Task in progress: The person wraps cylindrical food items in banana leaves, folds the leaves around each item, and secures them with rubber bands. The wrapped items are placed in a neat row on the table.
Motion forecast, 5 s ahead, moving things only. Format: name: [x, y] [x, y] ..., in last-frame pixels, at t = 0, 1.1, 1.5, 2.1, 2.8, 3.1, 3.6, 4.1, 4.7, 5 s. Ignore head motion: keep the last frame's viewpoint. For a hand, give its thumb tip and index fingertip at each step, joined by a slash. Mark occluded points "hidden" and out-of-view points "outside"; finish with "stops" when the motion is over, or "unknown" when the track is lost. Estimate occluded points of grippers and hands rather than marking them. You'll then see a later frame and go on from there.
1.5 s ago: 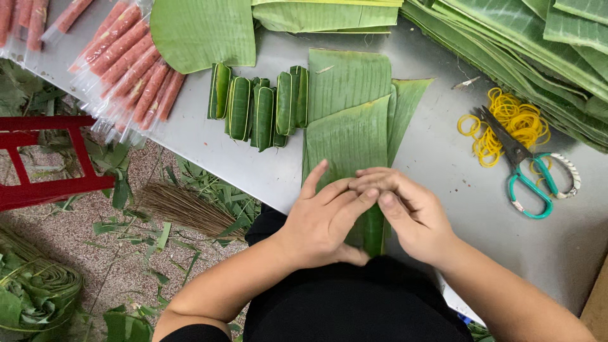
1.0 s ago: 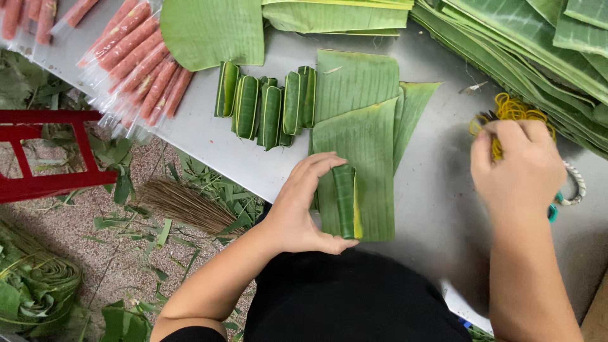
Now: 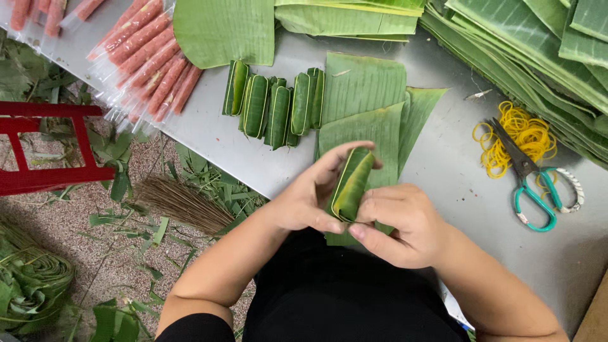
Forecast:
banana leaf wrapped roll: [351, 184] [349, 199] [250, 130] [225, 93] stops
yellow rubber band: [340, 182] [375, 198] hidden hidden hidden hidden hidden hidden hidden hidden
rectangular banana leaf piece: hidden hidden hidden [357, 30] [387, 85] [288, 69] [303, 104] [278, 76] [299, 160] [354, 126]
rounded banana leaf piece: [224, 28] [224, 28] [224, 28] [224, 28] [234, 36] [365, 132] [356, 172] [340, 136] [441, 192] [388, 185]
wide ribbed banana leaf piece: hidden hidden hidden hidden hidden hidden hidden outside [330, 21] [330, 21]
left hand: [342, 228]/[368, 146] [356, 245]/[354, 154] [271, 170]/[244, 94] [212, 76]/[212, 60] [218, 52]/[210, 41] [310, 143]/[307, 124] [300, 171]/[304, 138] [293, 159]/[299, 139] [284, 144]/[303, 154] [331, 177]/[339, 171]
right hand: [351, 229]/[361, 226] [374, 197]/[355, 173] [353, 89]/[351, 80] [389, 86]/[385, 83] [399, 142]/[411, 116] [372, 150]/[360, 125] unknown

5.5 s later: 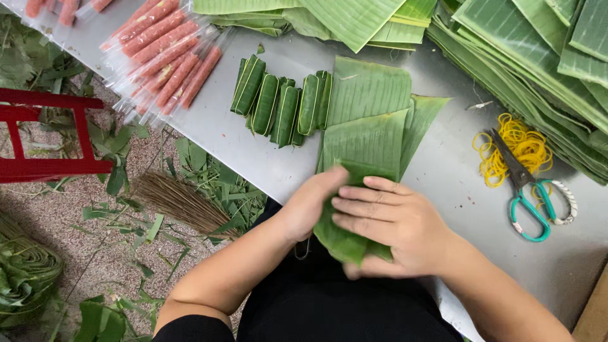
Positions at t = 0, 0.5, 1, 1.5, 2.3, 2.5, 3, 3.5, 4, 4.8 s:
rectangular banana leaf piece: [353, 214] [361, 220] [382, 184] [370, 174] [370, 168] [370, 168] [370, 167] [367, 169] [356, 165] [355, 204]
rounded banana leaf piece: [359, 195] [363, 208] [379, 187] [356, 181] [357, 187] [357, 187] [356, 184] [362, 191] hidden hidden
pink meat stick in plastic: [201, 77] [201, 77] [201, 77] [195, 70] [350, 195] [359, 206] [358, 199] [348, 183] [339, 167] hidden
long banana leaf wrapper: [365, 152] [365, 152] [365, 152] [365, 152] [365, 152] [365, 152] [365, 152] [365, 152] [365, 152] [360, 172]
left hand: [342, 175]/[362, 179] [360, 222]/[337, 221] [283, 194]/[275, 215] [201, 94]/[191, 74] [326, 191]/[337, 190] [330, 202]/[327, 209] [348, 222]/[350, 200] [353, 203]/[355, 187] [359, 250]/[365, 239] [345, 229]/[344, 214]
right hand: [359, 260]/[349, 220] [364, 203]/[380, 200] [417, 167]/[415, 159] [356, 217]/[338, 193] [378, 213]/[371, 214] [390, 210]/[388, 219] [373, 224]/[370, 204] [370, 203]/[370, 183] [372, 178]/[366, 161] [380, 233]/[369, 201]

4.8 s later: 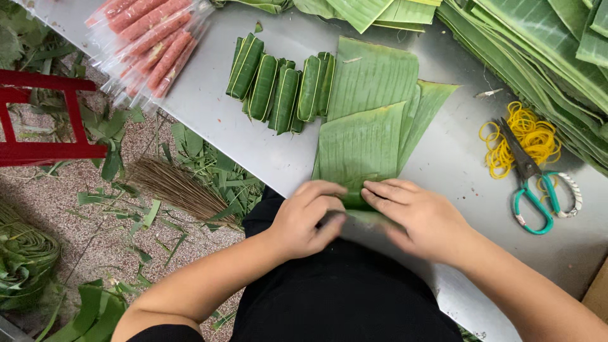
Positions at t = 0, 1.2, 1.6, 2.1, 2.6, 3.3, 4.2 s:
long banana leaf wrapper: [359, 166] [356, 154] [354, 141] [356, 191] [360, 197] [364, 229] [382, 230]
left hand: [343, 222]/[343, 207] [347, 184]/[345, 167] [343, 165]/[344, 134] [362, 191]/[364, 168] [355, 222]/[361, 157] [348, 229]/[376, 185] [354, 249]/[384, 194]
right hand: [378, 226]/[368, 194] [362, 182]/[360, 160] [365, 162]/[362, 139] [378, 175]/[365, 161] [355, 230]/[365, 183] [346, 234]/[347, 217] [389, 200]/[382, 193]

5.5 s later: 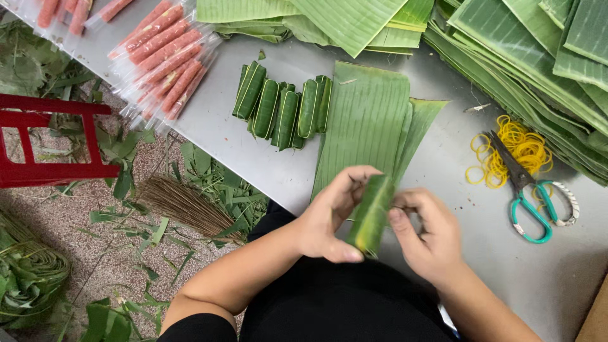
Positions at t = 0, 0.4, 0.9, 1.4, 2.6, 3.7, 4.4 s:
long banana leaf wrapper: [371, 215] [361, 190] [337, 186] [361, 225] [252, 80] hidden hidden
yellow rubber band: [391, 206] [361, 202] [356, 202] [397, 210] hidden hidden hidden
bunch of leaf wrapped rolls: [285, 108] [285, 108] [285, 108] [285, 108] [274, 107] [327, 168] [262, 221]
left hand: [360, 264]/[381, 180] [366, 236]/[358, 159] [328, 204]/[352, 152] [377, 257]/[357, 188] [274, 84]/[231, 43] [332, 211]/[299, 129] [296, 237]/[228, 198]
right hand: [399, 214]/[398, 210] [384, 252]/[382, 245] [360, 253]/[367, 240] [386, 224]/[370, 183] [296, 108]/[335, 58] [341, 205]/[329, 130] [297, 219]/[259, 170]

